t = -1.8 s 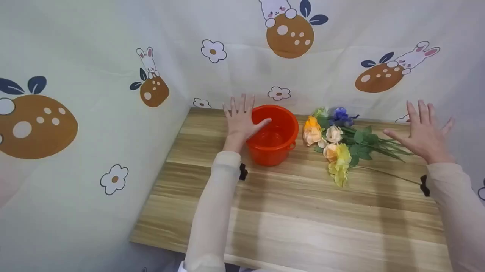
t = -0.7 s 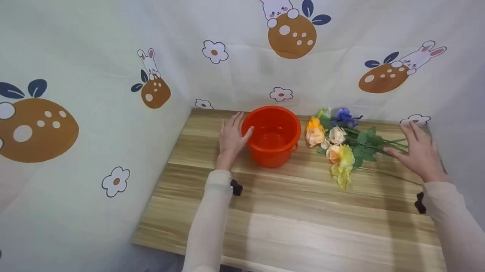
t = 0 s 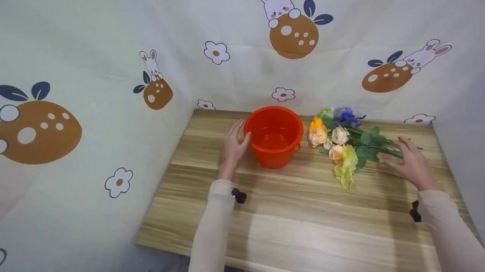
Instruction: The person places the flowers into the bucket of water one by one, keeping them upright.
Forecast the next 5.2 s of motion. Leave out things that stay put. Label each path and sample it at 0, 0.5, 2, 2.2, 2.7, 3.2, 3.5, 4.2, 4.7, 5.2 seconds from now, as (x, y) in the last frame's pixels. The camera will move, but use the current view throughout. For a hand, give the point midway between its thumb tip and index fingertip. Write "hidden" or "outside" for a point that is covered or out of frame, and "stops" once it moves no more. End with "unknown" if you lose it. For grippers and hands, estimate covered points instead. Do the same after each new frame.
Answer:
yellow flower: (347, 167) (347, 167) (346, 164) (346, 158) (352, 135) (352, 122) (347, 113) (320, 85) (301, 70) (283, 61)
right hand: (382, 152) (375, 162) (366, 175) (368, 172) (367, 159) (359, 149) (352, 141) (326, 115) (305, 102) (287, 93)

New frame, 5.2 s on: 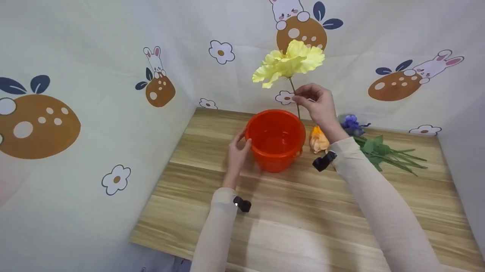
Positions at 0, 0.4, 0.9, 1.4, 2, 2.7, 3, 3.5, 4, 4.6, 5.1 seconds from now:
yellow flower: (289, 64) (286, 67) (278, 72) (264, 98) (267, 100) stops
right hand: (291, 97) (285, 100) (280, 102) (273, 123) (274, 126) (285, 117) (308, 114) (345, 119) (372, 137) (380, 152) (375, 159)

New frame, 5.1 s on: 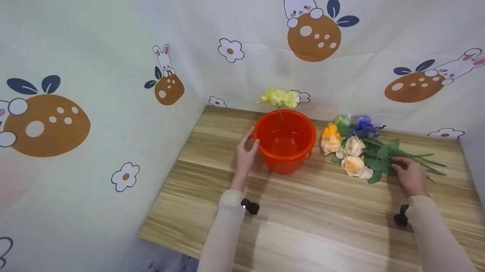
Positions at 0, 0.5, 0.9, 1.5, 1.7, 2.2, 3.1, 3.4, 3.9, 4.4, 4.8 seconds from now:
cream rose with leafy stem: (355, 147) (355, 148) (357, 145) (356, 131) (353, 127) (344, 117) (323, 103) (318, 96) (304, 82) (283, 65) (266, 51)
right hand: (389, 163) (390, 168) (393, 163) (387, 155) (383, 151) (368, 148) (347, 135) (342, 129) (327, 117) (309, 104) (291, 93)

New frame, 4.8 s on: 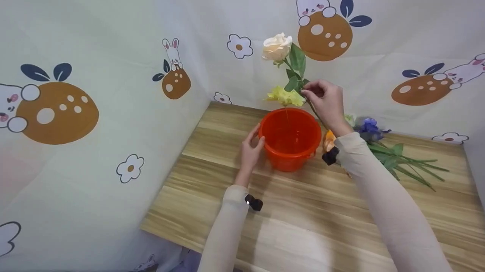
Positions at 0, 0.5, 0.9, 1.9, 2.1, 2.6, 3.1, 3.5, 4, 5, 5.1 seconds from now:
cream rose with leafy stem: (277, 48) (265, 45) (271, 63) (277, 90) (276, 94) (260, 101) stops
right hand: (300, 91) (285, 92) (284, 106) (287, 127) (288, 128) (285, 127) (286, 122) (288, 120) (302, 120) (343, 124) (348, 125)

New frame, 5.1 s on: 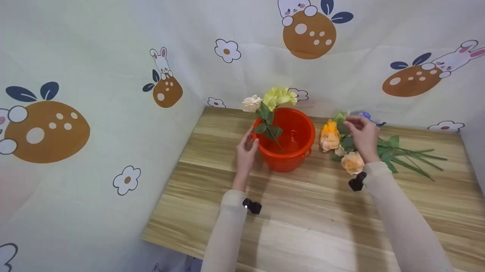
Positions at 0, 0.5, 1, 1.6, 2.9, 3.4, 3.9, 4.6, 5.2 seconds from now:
blue iris flower: (365, 116) (365, 116) (365, 116) (365, 116) (362, 119) (361, 116) (359, 113) (353, 107) (340, 101)
right hand: (341, 121) (366, 128) (381, 136) (390, 147) (385, 152) (386, 148) (384, 145) (378, 139) (364, 133)

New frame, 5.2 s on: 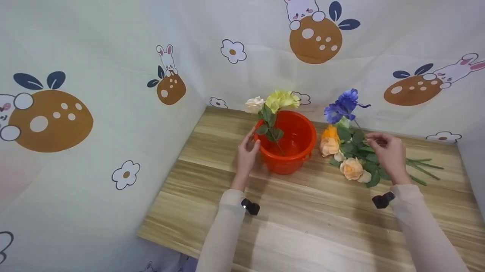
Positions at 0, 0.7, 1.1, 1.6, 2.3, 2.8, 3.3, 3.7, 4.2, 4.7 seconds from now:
blue iris flower: (343, 106) (320, 94) (310, 81) (295, 65) (293, 96) (293, 100) (310, 107) stops
right hand: (364, 139) (342, 127) (329, 117) (308, 104) (291, 128) (291, 132) (294, 132) (315, 130) (352, 137) (393, 153)

